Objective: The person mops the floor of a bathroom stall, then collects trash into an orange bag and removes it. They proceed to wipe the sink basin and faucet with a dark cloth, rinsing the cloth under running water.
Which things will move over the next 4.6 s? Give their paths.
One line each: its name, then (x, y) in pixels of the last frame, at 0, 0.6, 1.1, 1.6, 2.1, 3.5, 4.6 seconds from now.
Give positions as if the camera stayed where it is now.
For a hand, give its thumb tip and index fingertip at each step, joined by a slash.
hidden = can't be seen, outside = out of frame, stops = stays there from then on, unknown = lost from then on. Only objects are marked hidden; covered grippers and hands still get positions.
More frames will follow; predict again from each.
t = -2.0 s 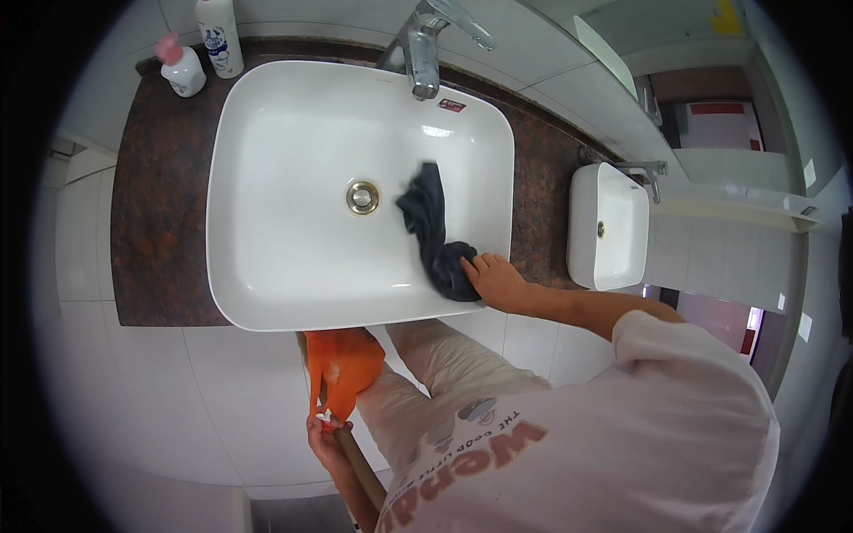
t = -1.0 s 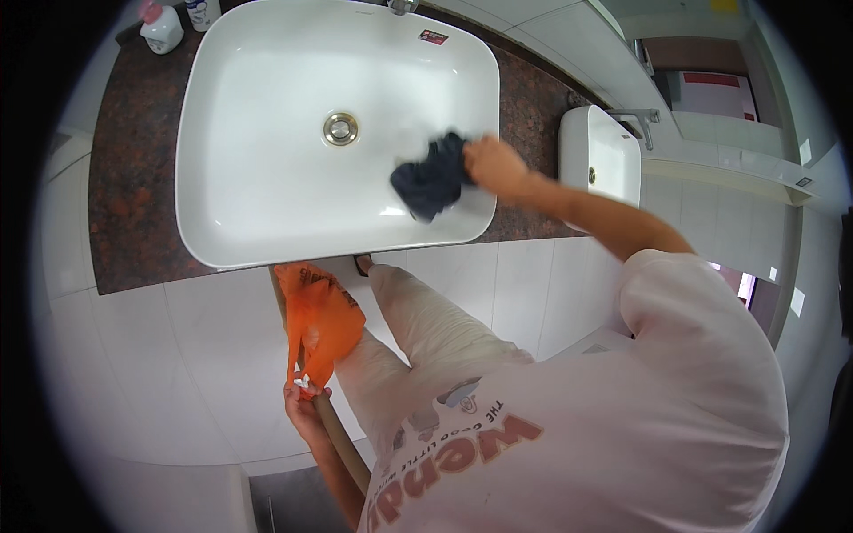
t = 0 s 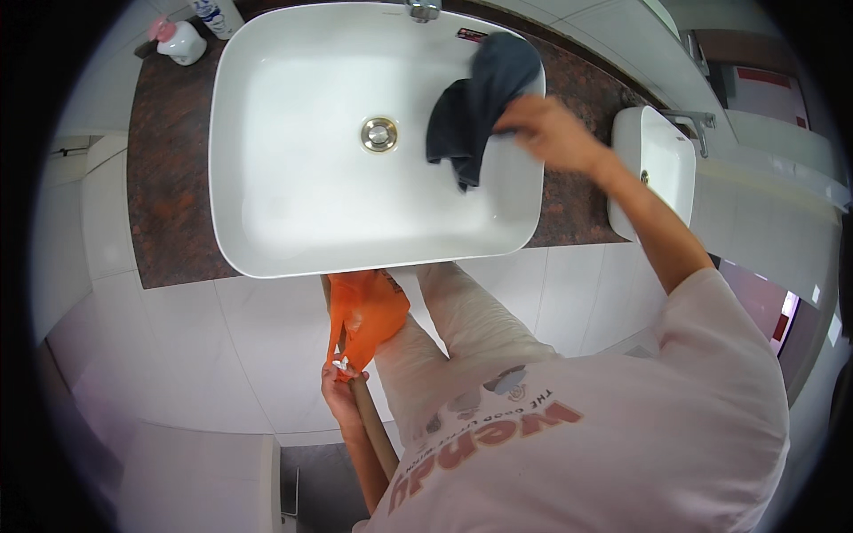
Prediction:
dark cloth: (476, 104) (465, 190) (463, 195) (482, 115) (471, 139) (435, 118) (455, 89)
orange plastic bag: (364, 313) (367, 315) (366, 311) (369, 312) (362, 313) (357, 327) (343, 323)
wooden-handled mop: (372, 420) (368, 422) (369, 416) (368, 416) (369, 408) (372, 417) (345, 411)
left hand: (327, 367)/(337, 358) (325, 369)/(335, 358) (326, 367)/(337, 356) (326, 368)/(336, 357) (326, 366)/(337, 357) (338, 367)/(344, 359) (294, 363)/(307, 351)
right hand: (519, 133)/(504, 121) (527, 242)/(519, 237) (471, 247)/(459, 252) (528, 94)/(529, 89) (530, 122)/(530, 116) (441, 60)/(459, 47) (434, 97)/(431, 70)

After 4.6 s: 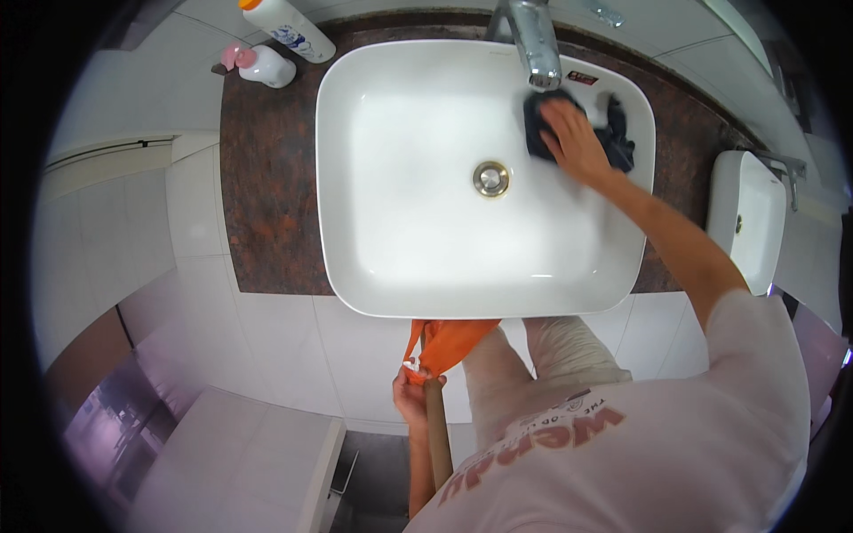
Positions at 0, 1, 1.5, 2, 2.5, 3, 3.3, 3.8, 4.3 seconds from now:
dark cloth: (566, 131) (485, 288) (351, 226) (380, 259) (398, 213) (396, 95) (587, 124) (370, 101) (587, 209)
orange plastic bag: (448, 344) (457, 338) (451, 334) (441, 343) (443, 341) (451, 340) (455, 336) (459, 333) (462, 329)
wooden-handled mop: (437, 420) (447, 425) (443, 423) (429, 420) (432, 421) (446, 419) (451, 417) (458, 413) (457, 415)
left hand: (399, 374)/(412, 365) (411, 374)/(423, 366) (408, 375)/(420, 367) (398, 373)/(411, 368) (400, 373)/(411, 366) (407, 369)/(419, 359) (410, 375)/(420, 363) (417, 369)/(429, 360) (419, 374)/(430, 365)
right hand: (545, 136)/(542, 109) (476, 307)/(451, 284) (314, 160)/(342, 134) (329, 275)/(345, 230) (370, 209)/(356, 184) (406, 71)/(358, 75) (612, 117)/(584, 103) (371, 120)/(337, 122) (584, 218)/(579, 199)

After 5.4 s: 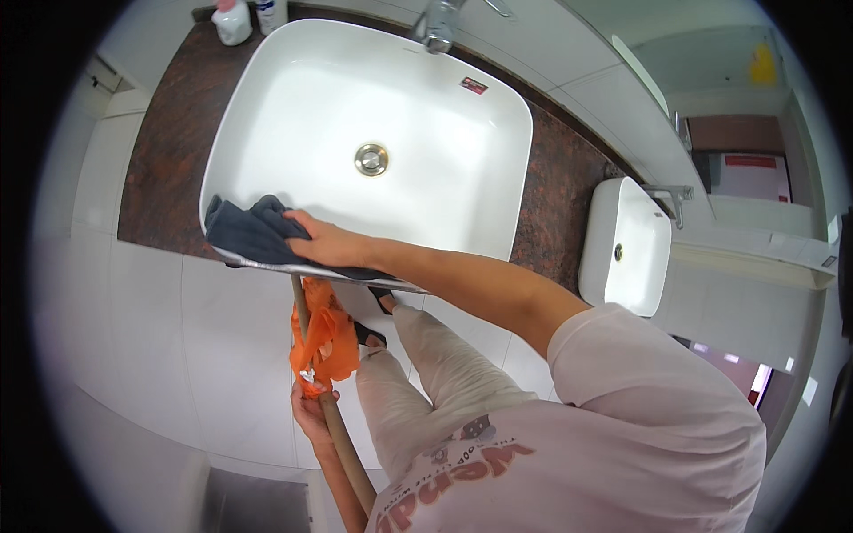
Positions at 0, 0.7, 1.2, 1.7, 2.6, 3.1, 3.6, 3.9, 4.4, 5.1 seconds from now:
dark cloth: (264, 233) (475, 152) (486, 140) (451, 107) (474, 121) (502, 138) (427, 101) (497, 145) (489, 131) (482, 145)
orange plastic bag: (323, 340) (341, 331) (335, 335) (340, 349) (331, 358) (338, 351) (335, 356) (338, 349) (337, 342) (337, 333)
left hand: (293, 387)/(307, 376) (299, 383)/(312, 371) (297, 384)/(307, 370) (289, 378)/(301, 366) (289, 377)/(302, 367) (299, 383)/(309, 370) (292, 379)/(305, 369) (299, 380)/(310, 370) (319, 378)/(307, 373) (290, 373)/(303, 361)
right hand: (291, 246)/(287, 221) (497, 149)/(485, 128) (497, 108)/(509, 83) (463, 89)/(472, 70) (485, 104)/(491, 77) (501, 114)/(509, 88) (448, 79)/(448, 63) (516, 139)/(523, 121) (507, 127)/(518, 122) (505, 119)/(524, 110)

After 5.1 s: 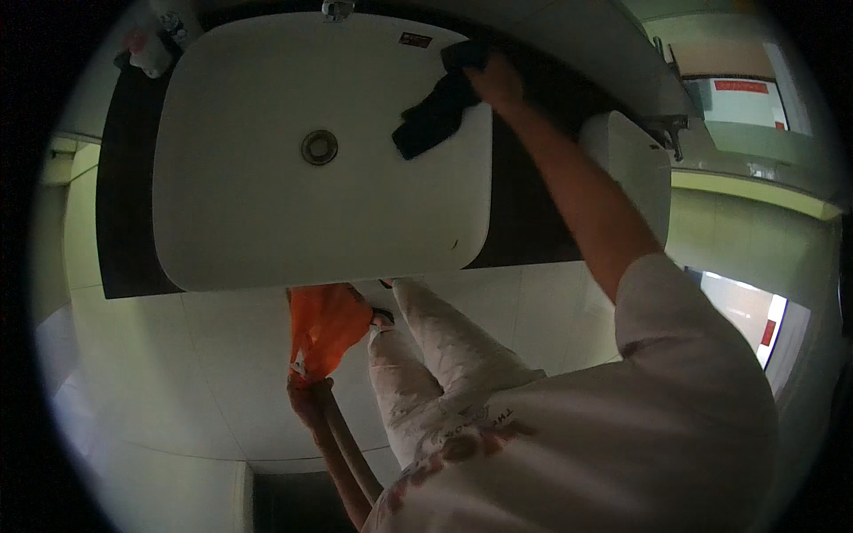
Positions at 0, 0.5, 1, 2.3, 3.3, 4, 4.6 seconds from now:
dark cloth: (443, 103) (427, 218) (444, 240) (514, 146) (637, 161) (644, 167) (644, 224)
orange plastic bag: (327, 326) (338, 320) (405, 312) (442, 300) (512, 303) (517, 293) (521, 285)
wooden-handled mop: (339, 426) (337, 420) (418, 402) (447, 389) (530, 347) (553, 335) (529, 362)
left hand: (288, 377)/(300, 361) (292, 369)/(307, 360) (373, 350)/(383, 339) (405, 337)/(409, 330) (504, 286)/(507, 283) (531, 272)/(524, 266) (504, 307)/(506, 301)
right hand: (463, 71)/(484, 57) (454, 227)/(470, 208) (456, 241)/(451, 207) (493, 154)/(510, 124) (632, 164)/(637, 163) (641, 179)/(653, 169) (639, 230)/(642, 225)

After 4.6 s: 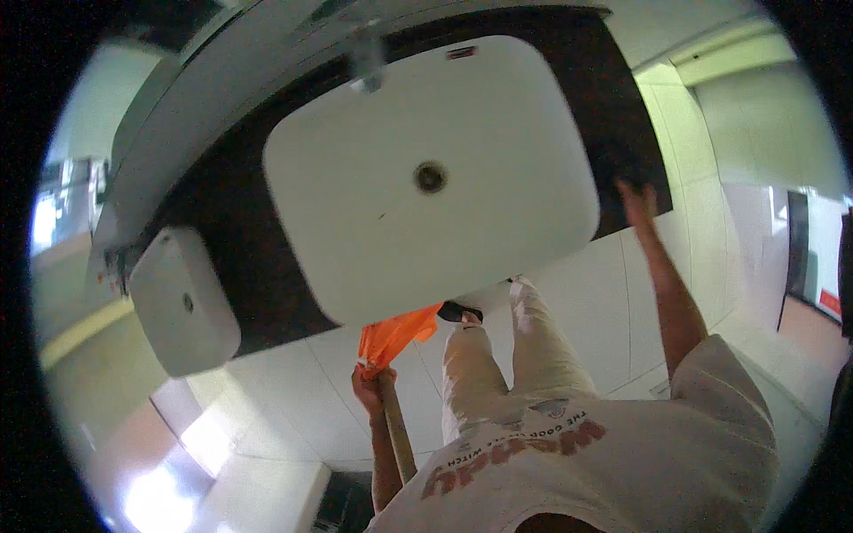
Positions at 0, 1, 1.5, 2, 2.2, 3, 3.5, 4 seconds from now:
dark cloth: (621, 171) (364, 251) (338, 242) (345, 244) (424, 232) (374, 245) (298, 202) (284, 177)
orange plastic bag: (396, 333) (385, 342) (381, 351) (391, 340) (380, 343) (389, 349) (385, 351) (381, 356)
wooden-handled mop: (396, 420) (413, 411) (414, 414) (409, 412) (404, 419) (412, 422) (404, 422) (402, 422)
left hand: (353, 367)/(365, 358) (363, 370)/(374, 355) (362, 372)/(374, 358) (359, 374)/(372, 359) (354, 379)/(365, 362) (362, 383)/(372, 367) (356, 379)/(365, 369) (353, 377)/(363, 366)
right hand: (610, 187)/(622, 173) (393, 263)/(364, 248) (376, 255)/(344, 236) (376, 264)/(346, 251) (470, 241)/(431, 229) (407, 272)/(379, 250) (307, 225)/(304, 198) (284, 191)/(293, 167)

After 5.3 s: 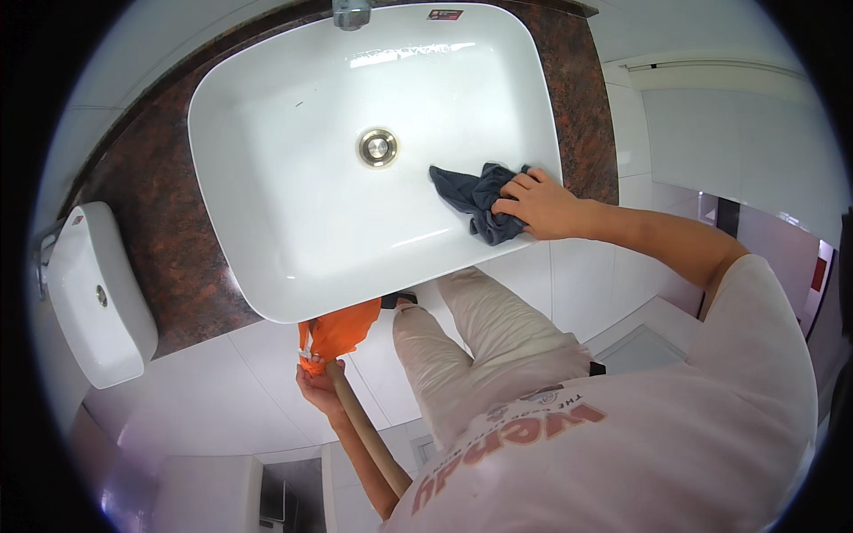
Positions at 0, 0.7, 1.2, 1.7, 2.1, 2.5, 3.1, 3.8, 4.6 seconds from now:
dark cloth: (486, 200) (423, 95) (403, 118) (376, 151) (433, 50) (509, 181) (507, 173) (264, 105) (354, 89)
orange plastic bag: (336, 332) (331, 331) (334, 332) (332, 333) (330, 333) (335, 318) (331, 324) (321, 350) (326, 336)
right hand: (512, 221)/(488, 211) (437, 122)/(427, 93) (428, 140)/(411, 114) (404, 173)/(374, 153) (474, 55)/(441, 52) (544, 175)/(529, 171) (539, 173)/(519, 166) (298, 121)/(266, 111) (395, 95)/(371, 74)

